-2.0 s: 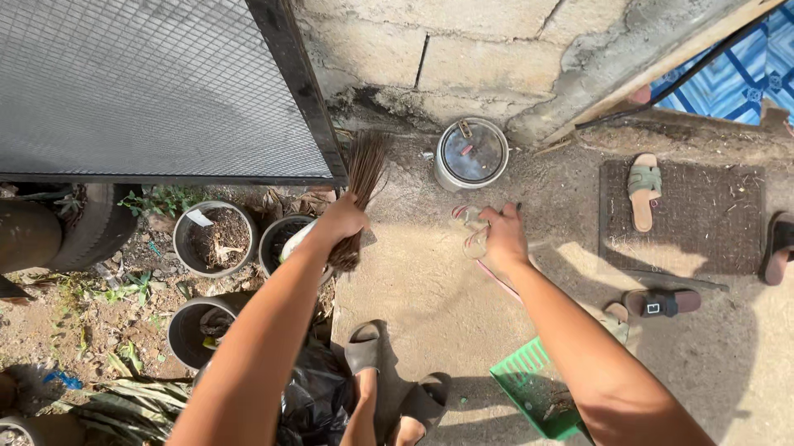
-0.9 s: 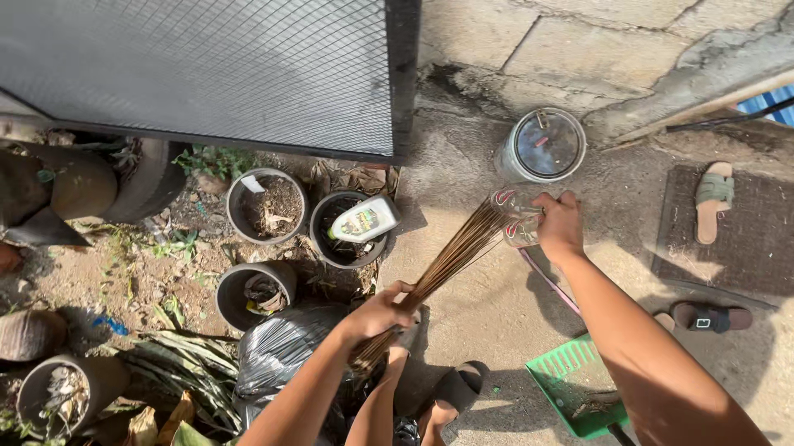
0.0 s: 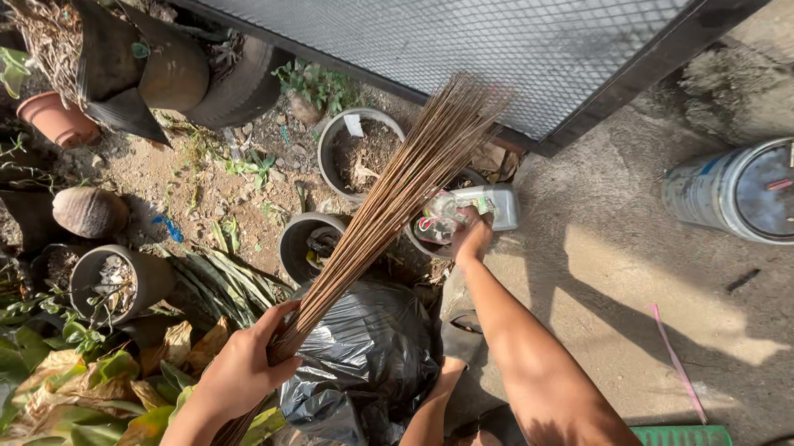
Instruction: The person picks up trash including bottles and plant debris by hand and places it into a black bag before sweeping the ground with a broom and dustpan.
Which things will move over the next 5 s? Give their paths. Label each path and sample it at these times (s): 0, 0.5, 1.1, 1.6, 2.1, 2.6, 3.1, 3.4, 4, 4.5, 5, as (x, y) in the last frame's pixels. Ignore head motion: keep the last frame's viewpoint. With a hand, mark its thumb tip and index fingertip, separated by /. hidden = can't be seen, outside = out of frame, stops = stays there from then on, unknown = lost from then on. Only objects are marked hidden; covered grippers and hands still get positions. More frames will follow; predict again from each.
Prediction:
stick broom: (366, 242) (393, 250) (583, 302) (490, 264) (740, 262) outside (769, 334) (701, 308) (755, 437) outside outside
pair of glass bottles with red labels: (439, 218) (454, 232) (444, 229) stops
paint bucket with metal lid: (742, 191) (742, 191) (742, 191) (742, 191) (744, 228) (715, 322) outside outside outside outside outside
left hand: (301, 365)/(298, 305) (296, 393)/(301, 334) (454, 431)/(466, 361) (407, 387)/(413, 356) (724, 266)/(737, 284) outside (781, 375)/(744, 358) (705, 365)/(672, 299) outside/(706, 434) outside/(746, 421) outside/(751, 399)
right hand: (463, 218)/(462, 210) (471, 234)/(488, 196) (668, 286)/(681, 280) (699, 269)/(691, 263) (709, 262)/(702, 257) (671, 356)/(666, 344) outside outside outside outside outside

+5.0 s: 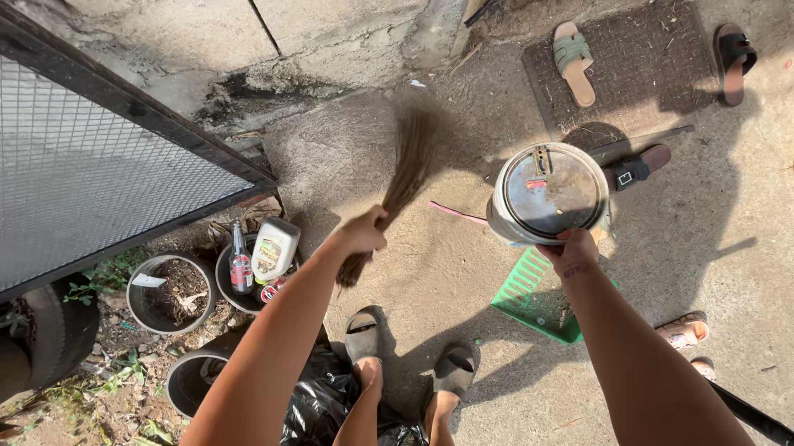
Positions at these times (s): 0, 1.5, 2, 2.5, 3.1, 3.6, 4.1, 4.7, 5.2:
stick broom: (395, 201) (339, 242) (313, 242) (373, 278) (374, 263) (378, 230) (342, 211) (341, 217) (390, 221)
paint bucket with metal lid: (551, 195) (515, 201) (514, 202) (494, 179) (347, 126) (296, 112) stops
left hand: (382, 251)/(388, 216) (336, 298)/(338, 266) (332, 295)/(321, 268) (334, 355)/(350, 316) (339, 344)/(349, 317) (350, 292)/(353, 281) (302, 245)/(315, 223) (297, 272)/(297, 242) (358, 298)/(349, 258)
right hand: (564, 232)/(560, 229) (537, 240)/(533, 240) (534, 237)/(534, 235) (523, 213)/(520, 211) (406, 170)/(406, 164) (351, 149)/(349, 146) (346, 155)/(347, 152) (364, 144)/(366, 141) (533, 244)/(529, 250)

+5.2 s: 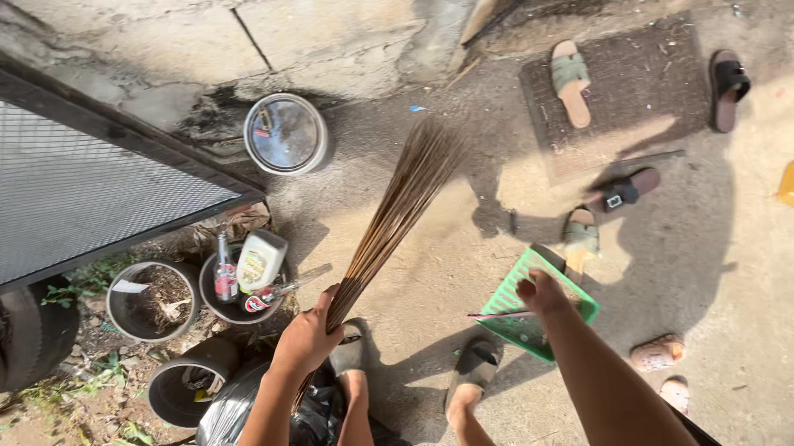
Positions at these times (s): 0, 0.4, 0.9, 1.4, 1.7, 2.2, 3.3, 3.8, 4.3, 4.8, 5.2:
stick broom: (378, 245) (406, 245) (426, 237) (380, 208) (386, 159) (358, 174) (386, 192) (454, 215) (486, 171) (502, 202) (452, 143)
green long-handled dustpan: (533, 310) (533, 310) (607, 352) (566, 206) (531, 162) (512, 149) (507, 143) (525, 148) (580, 166) (577, 168) (562, 170)
left hand: (341, 327)/(333, 283) (390, 300)/(377, 261) (405, 290)/(395, 250) (357, 256)/(357, 211) (375, 197)/(373, 169) (370, 207)/(357, 190) (389, 230)/(381, 213) (432, 270)/(433, 231) (484, 193)/(476, 177) (494, 229)/(488, 210) (460, 182)/(448, 159)
right hand: (528, 267)/(523, 272) (633, 369)/(634, 388) (713, 338)/(718, 344) (687, 171)/(692, 187) (610, 118)/(621, 131) (564, 134)/(577, 138) (551, 135)/(563, 139) (628, 134)/(643, 142) (647, 134)/(663, 148) (634, 150)/(648, 156) (625, 159)/(640, 166)

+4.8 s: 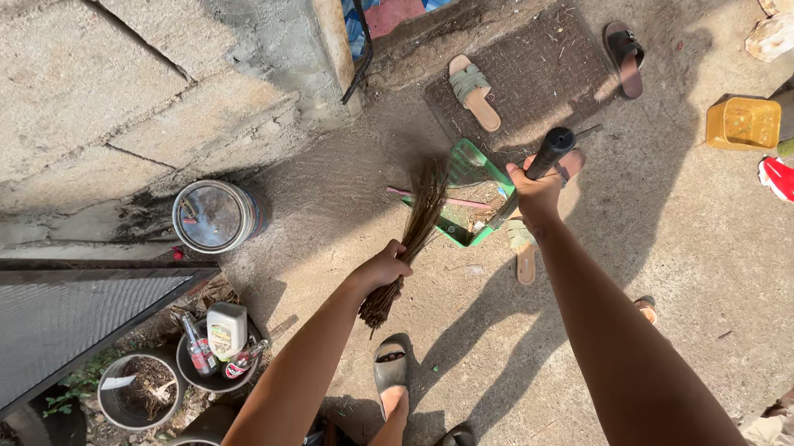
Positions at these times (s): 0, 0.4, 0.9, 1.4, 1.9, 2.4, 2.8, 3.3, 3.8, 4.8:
stick broom: (409, 242) (353, 201) (353, 200) (384, 208) (420, 266) (332, 275) (316, 319) (332, 317) (410, 295) (458, 351)
green long-handled dustpan: (466, 195) (455, 199) (453, 198) (460, 194) (461, 199) (461, 225) (460, 327) (493, 358) (494, 345) (504, 354)
left hand: (406, 269)/(401, 251) (368, 234)/(355, 214) (355, 227)/(351, 209) (379, 223)/(376, 211) (409, 307)/(409, 281) (314, 343)/(306, 298) (301, 377)/(296, 357) (315, 375)/(306, 337) (404, 341)/(398, 312) (433, 404)/(443, 359)
right hand: (509, 168)/(521, 170) (506, 177)/(519, 180) (514, 181)/(528, 182) (530, 174)/(542, 177) (522, 180)/(535, 178) (559, 255)/(573, 260) (600, 356)/(612, 362) (585, 379)/(600, 387) (576, 319)/(591, 328) (574, 337)/(588, 344)

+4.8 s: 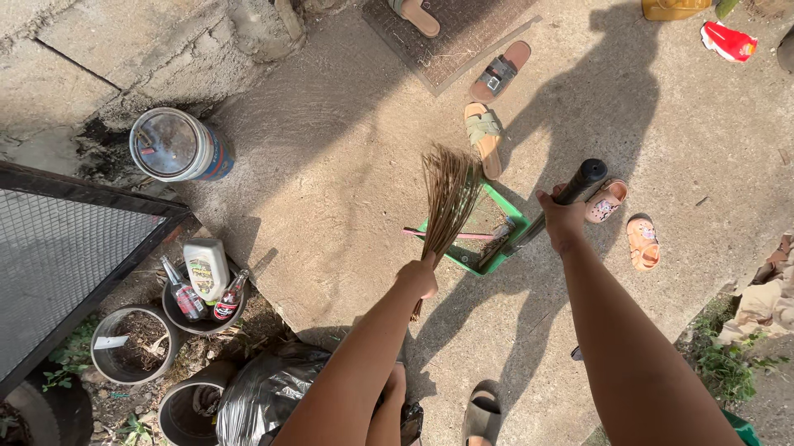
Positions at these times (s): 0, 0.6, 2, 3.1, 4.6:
stick broom: (437, 238) (380, 224) (458, 265) (450, 294) (541, 241)
green long-handled dustpan: (479, 229) (494, 230) (516, 223) (497, 224) (583, 248)
left hand: (421, 289)/(425, 251) (382, 270)/(369, 232) (465, 312)/(448, 273) (441, 354)/(430, 310) (563, 306)/(529, 271)
right hand: (539, 193)/(553, 196) (594, 213)/(607, 213) (567, 189)/(583, 188) (571, 182)/(587, 178) (672, 204)/(690, 206)

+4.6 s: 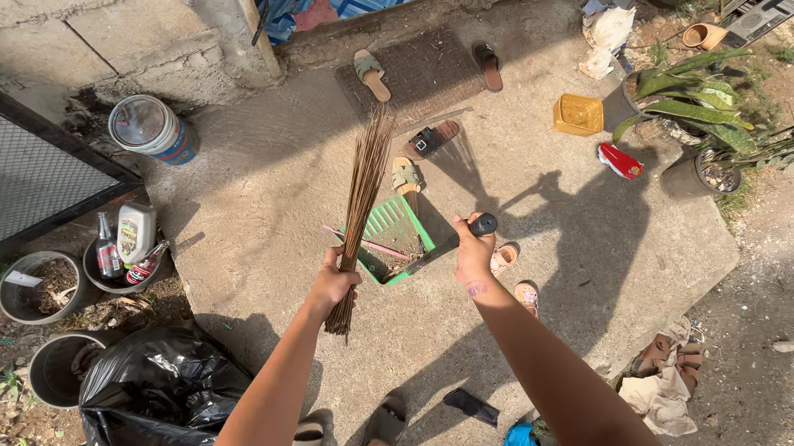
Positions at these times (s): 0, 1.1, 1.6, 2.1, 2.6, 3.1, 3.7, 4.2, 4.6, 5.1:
stick broom: (355, 225) (363, 143) (301, 149) (325, 147) (257, 92) (326, 99) (327, 90) (338, 48) (406, 82) (379, 68)
green long-handled dustpan: (388, 240) (451, 64) (402, 41) (390, 58) (386, 70) (384, 71) (384, 72) (382, 37) (467, 40) (525, 54)
left hand: (359, 280)/(346, 251) (371, 175)/(353, 164) (320, 183)/(297, 172) (350, 169)/(333, 167) (280, 113)/(264, 108) (316, 120)/(316, 115) (309, 104)/(315, 100) (342, 69)/(336, 57) (391, 106)/(393, 94) (382, 94)/(376, 82)
right hand: (457, 219)/(469, 223) (534, 37)/(535, 45) (447, 16)/(456, 16) (416, 27)/(417, 15) (407, 21)/(408, 10) (410, 21)/(411, 8) (411, 24)/(413, 14) outside outside (579, 61)/(590, 47)

